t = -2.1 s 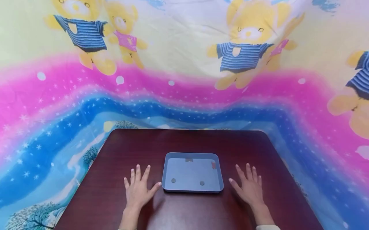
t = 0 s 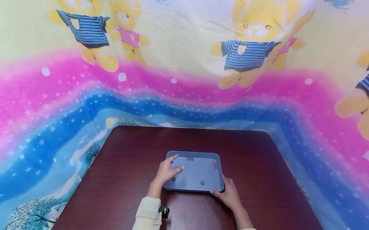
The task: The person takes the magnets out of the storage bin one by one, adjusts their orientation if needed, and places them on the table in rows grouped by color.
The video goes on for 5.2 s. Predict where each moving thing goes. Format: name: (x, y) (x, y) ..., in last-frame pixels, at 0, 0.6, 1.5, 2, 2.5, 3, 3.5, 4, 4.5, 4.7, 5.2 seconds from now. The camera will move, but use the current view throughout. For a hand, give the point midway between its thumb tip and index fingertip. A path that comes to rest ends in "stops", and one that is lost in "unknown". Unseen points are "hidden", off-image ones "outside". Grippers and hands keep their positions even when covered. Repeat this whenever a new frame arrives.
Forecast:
left hand: (183, 162) (187, 160) (190, 160) (193, 164) (193, 163) (195, 163) stops

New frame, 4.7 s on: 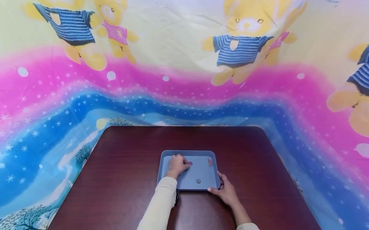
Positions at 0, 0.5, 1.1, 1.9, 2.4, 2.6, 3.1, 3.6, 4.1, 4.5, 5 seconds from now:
small rectangular silver magnet: (189, 164) (189, 161) (190, 160) (175, 162) (166, 161) (162, 160) (154, 162) stops
left hand: (190, 165) (191, 163) (192, 162) (177, 163) (167, 163) (163, 162) (154, 163) stops

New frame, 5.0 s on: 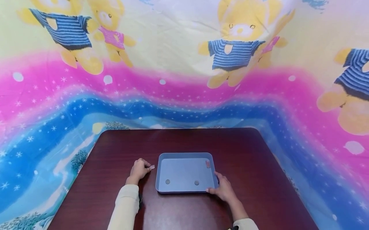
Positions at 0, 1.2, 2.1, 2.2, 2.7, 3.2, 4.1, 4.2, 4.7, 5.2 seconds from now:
left hand: (152, 169) (150, 166) (167, 170) (169, 170) (178, 170) (186, 168) (197, 169) (198, 169) (201, 168) (209, 167)

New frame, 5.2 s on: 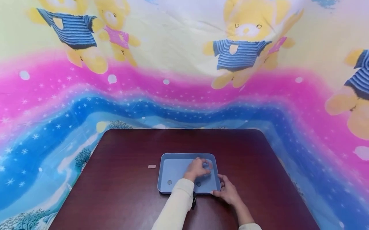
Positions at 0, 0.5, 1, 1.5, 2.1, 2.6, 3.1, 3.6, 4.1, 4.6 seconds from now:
small rectangular silver magnet: (210, 166) (211, 166) (211, 172) (209, 173) (209, 173) (209, 174) (208, 175) (208, 172) (206, 171) (203, 173)
left hand: (211, 169) (213, 168) (212, 170) (211, 173) (210, 175) (210, 176) (208, 177) (210, 175) (208, 173) (204, 175)

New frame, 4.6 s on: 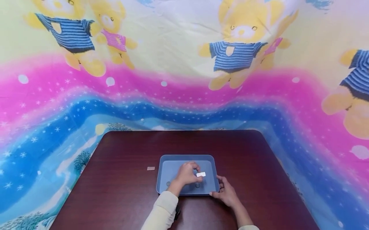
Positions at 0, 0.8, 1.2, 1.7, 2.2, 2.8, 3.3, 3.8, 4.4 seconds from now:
small rectangular silver magnet: (201, 174) (184, 173) (172, 174) (160, 174) (147, 173) (137, 173) (133, 172) stops
left hand: (202, 176) (186, 174) (174, 175) (162, 175) (148, 175) (138, 174) (133, 175) stops

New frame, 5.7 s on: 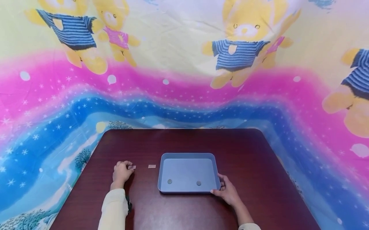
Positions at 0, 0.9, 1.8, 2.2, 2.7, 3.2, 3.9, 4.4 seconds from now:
left hand: (133, 168) (142, 171) (157, 178) (163, 180) (171, 179) (174, 178) (177, 180) (178, 179)

